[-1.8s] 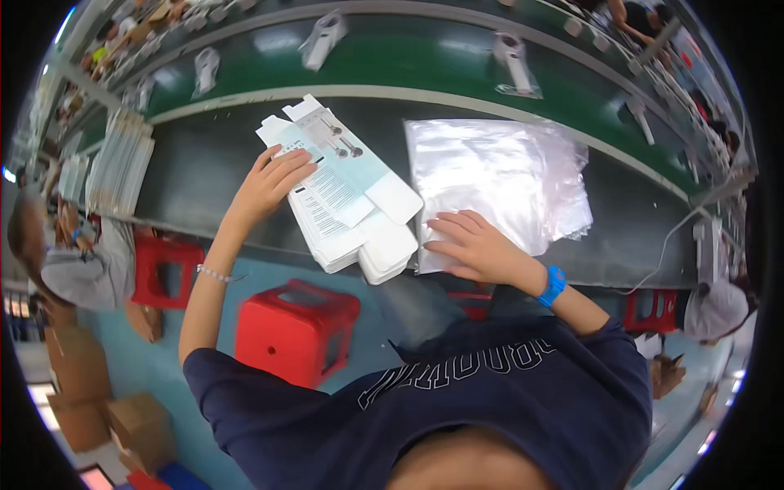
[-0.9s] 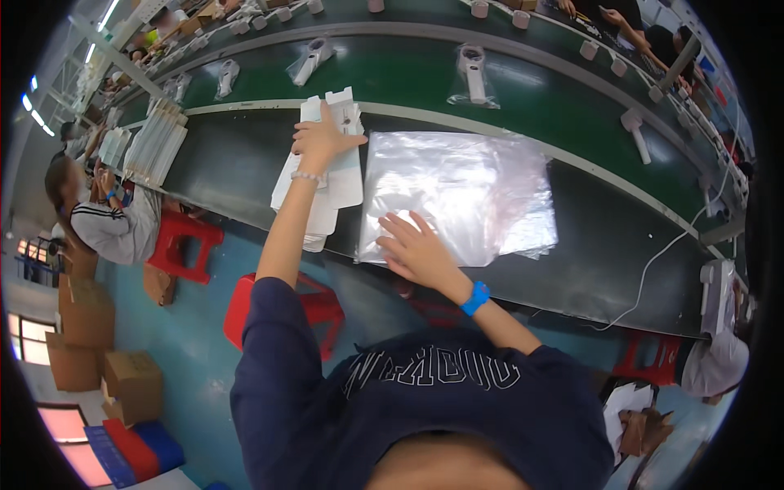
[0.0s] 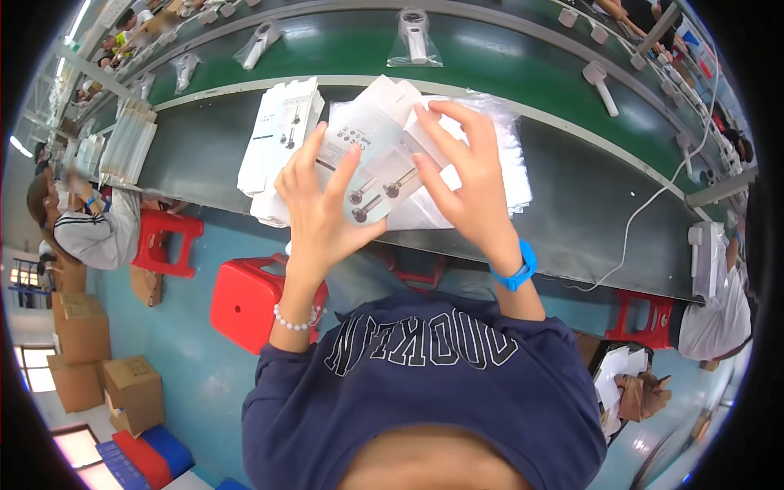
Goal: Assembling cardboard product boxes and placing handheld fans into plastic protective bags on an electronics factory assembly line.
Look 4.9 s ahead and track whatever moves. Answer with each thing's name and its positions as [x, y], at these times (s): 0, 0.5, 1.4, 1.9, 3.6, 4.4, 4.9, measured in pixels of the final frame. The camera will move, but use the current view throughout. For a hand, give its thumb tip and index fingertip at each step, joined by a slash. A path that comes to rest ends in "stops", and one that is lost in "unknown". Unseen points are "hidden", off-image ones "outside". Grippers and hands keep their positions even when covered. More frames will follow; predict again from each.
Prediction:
white and light-blue product box: [370, 159] [370, 149] [372, 145] [403, 137] [418, 178] [399, 194] [396, 194]
left hand: [377, 210]/[362, 143] [381, 204]/[378, 148] [376, 185]/[395, 152] [398, 180]/[378, 138] [440, 217]/[414, 173] [426, 240]/[395, 179] [425, 246]/[359, 177]
right hand: [425, 161]/[421, 113] [398, 163]/[401, 109] [402, 148]/[426, 131] [438, 188]/[472, 68] [421, 159]/[418, 128] [433, 174]/[403, 124] [422, 187]/[420, 155]

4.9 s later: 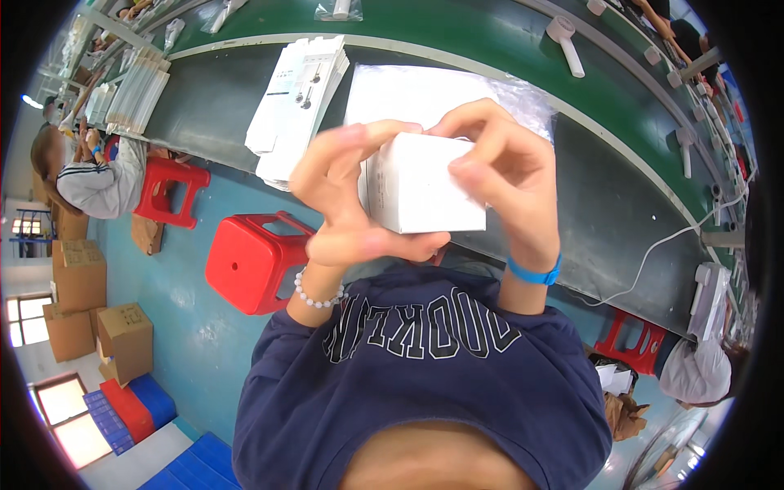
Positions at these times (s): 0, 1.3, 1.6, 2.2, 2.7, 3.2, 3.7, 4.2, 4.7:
white and light-blue product box: [426, 184] [276, 17] outside [271, 7] stops
white handheld fan: [565, 44] [565, 44] [565, 44] [520, 1] [569, 54] [610, 320] [597, 295] [595, 256] [576, 242]
left hand: [447, 244]/[387, 160] [275, 42]/outside [270, 24]/outside [289, 53]/[296, 11] [493, 253]/[516, 243] [497, 188]/[511, 172] [493, 172]/[499, 161] [497, 184]/[503, 182] [515, 202]/[527, 188]
right hand: [456, 180]/[461, 144] [537, 64]/[523, 34] [551, 45]/[553, 38] [516, 11]/[529, 0] [577, 39]/[554, 42] [606, 192]/[610, 152] [594, 268]/[604, 234] [612, 282]/[603, 241] [603, 285]/[602, 233]

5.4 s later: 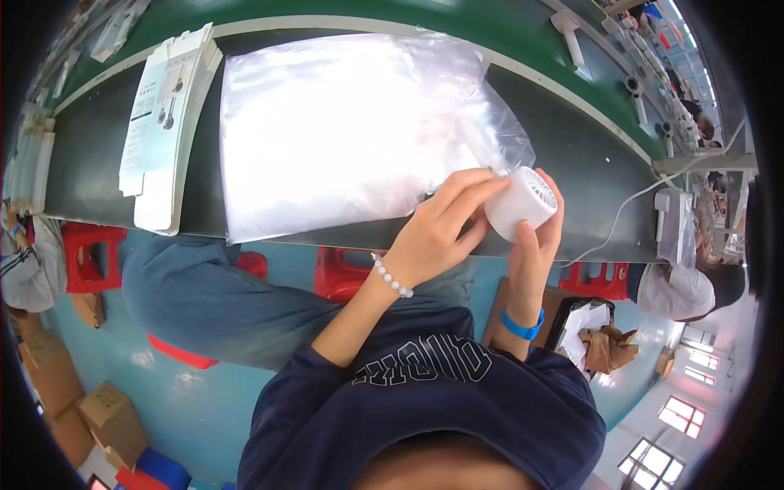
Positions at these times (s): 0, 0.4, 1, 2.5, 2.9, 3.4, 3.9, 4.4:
white handheld fan: [512, 190] [518, 189] [514, 158] outside outside stops
clear plastic bag: [490, 135] [492, 141] [487, 127] outside outside stops
white and light-blue product box: [164, 120] [164, 120] [164, 120] [165, 116] [175, 59] [200, 27] [233, 13] outside
left hand: [482, 220]/[502, 184] [491, 238]/[519, 195] [492, 210]/[524, 163] [198, 113]/[143, 80] [211, 105]/[163, 23] [236, 108]/[219, 18] [229, 96]/[250, 20] [214, 81]/[209, 47]
right hand: [522, 220]/[539, 172] [508, 227]/[540, 172] [515, 202]/[542, 150] outside outside [297, 39]/outside [329, 27]/outside outside

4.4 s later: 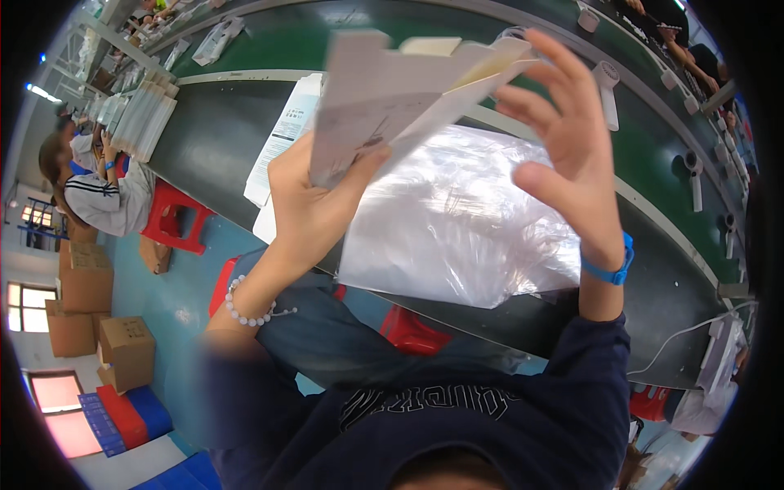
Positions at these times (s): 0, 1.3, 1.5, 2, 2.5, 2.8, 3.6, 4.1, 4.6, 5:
white and light-blue product box: [398, 98] [471, 195] [431, 162] [423, 190] [434, 188] [461, 194] [354, 22] [383, 29] [406, 55] [406, 55]
white handheld fan: [608, 92] [608, 92] [608, 92] [608, 92] [608, 92] [608, 92] [608, 92] [522, 41] hidden hidden
left hand: [375, 161]/[377, 133] [450, 237]/[473, 228] [439, 234]/[461, 231] [424, 245]/[439, 237] [414, 253]/[410, 168] [420, 258]/[427, 207] [321, 50]/[334, 19] [354, 50]/[362, 16] [502, 336]/[526, 329] [502, 281]/[516, 265]
right hand: [527, 181]/[534, 35] [522, 222]/[443, 129] [608, 154]/[423, 115] [481, 227]/[509, 171] [481, 224]/[466, 155] [485, 221]/[476, 165] [531, 23]/outside [503, 22]/[519, 5] [545, 38]/[531, 52] [638, 118]/[614, 96]

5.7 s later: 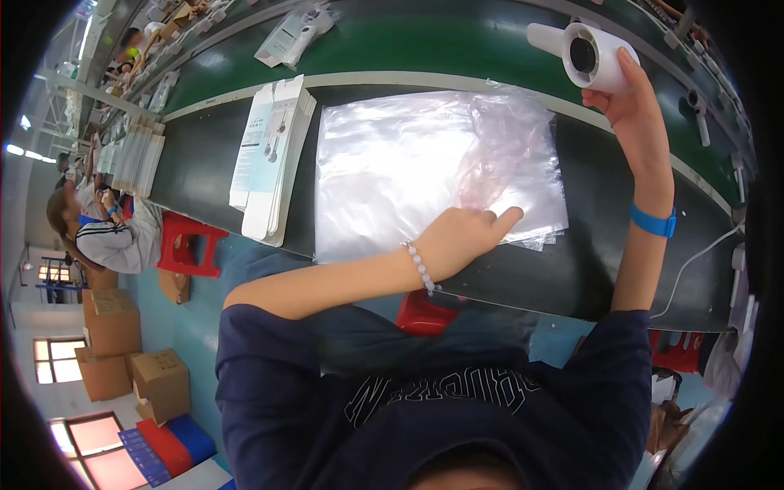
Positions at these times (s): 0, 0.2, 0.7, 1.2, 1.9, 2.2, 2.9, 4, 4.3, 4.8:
white handheld fan: [582, 51] [590, 63] [590, 105] [589, 252] [565, 218] [568, 205] [578, 187] [474, 21] [433, 29] [353, 11]
clear plastic bag: [514, 165] [519, 167] [524, 173] [526, 167] [538, 164] [531, 146] [526, 150] [484, 48] [432, 38] [348, 15]
white and light-blue product box: [270, 153] [270, 153] [270, 153] [270, 153] [270, 153] [270, 153] [270, 153] [270, 153] [277, 147] [280, 110]
left hand: [486, 235]/[508, 216] [505, 231]/[497, 220] [498, 214]/[502, 211] [500, 216]/[519, 192] [533, 248]/[566, 185] [548, 240]/[588, 188] [567, 212]/[599, 171] [303, 146]/[260, 105] [310, 149]/[255, 112] [313, 143]/[274, 74]
right hand: [623, 56]/[590, 50] [627, 62]/[592, 50] [615, 82]/[591, 59] [610, 307]/[599, 239] [555, 230]/[589, 186] [551, 212]/[590, 168] [577, 211]/[606, 176] [467, 1]/outside [417, 15]/outside [360, 88]/[330, 56]

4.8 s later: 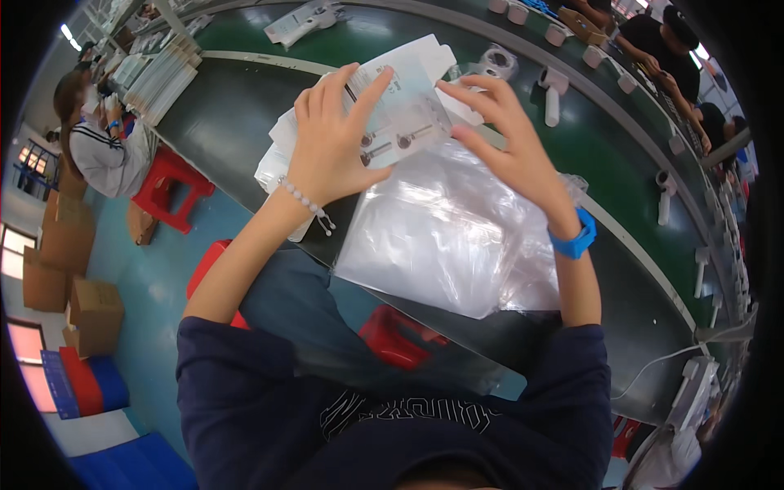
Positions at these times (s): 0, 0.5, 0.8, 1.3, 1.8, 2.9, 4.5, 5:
white and light-blue product box: [386, 116] [419, 127] [432, 121] [460, 146] [506, 174] [479, 237] [338, 18] [324, 45]
left hand: [384, 158]/[392, 75] [410, 173]/[439, 118] [409, 172]/[443, 123] [421, 183]/[452, 120] [453, 185]/[465, 141] [459, 233]/[478, 226] [527, 354]/[540, 341] [112, 154]/[119, 136]
right hand: [463, 133]/[451, 88] [462, 144]/[471, 83] [490, 132]/[484, 94] [506, 215]/[508, 164] [607, 211]/[581, 78] [509, 219]/[491, 114] [336, 38]/outside [398, 25]/[411, 7]

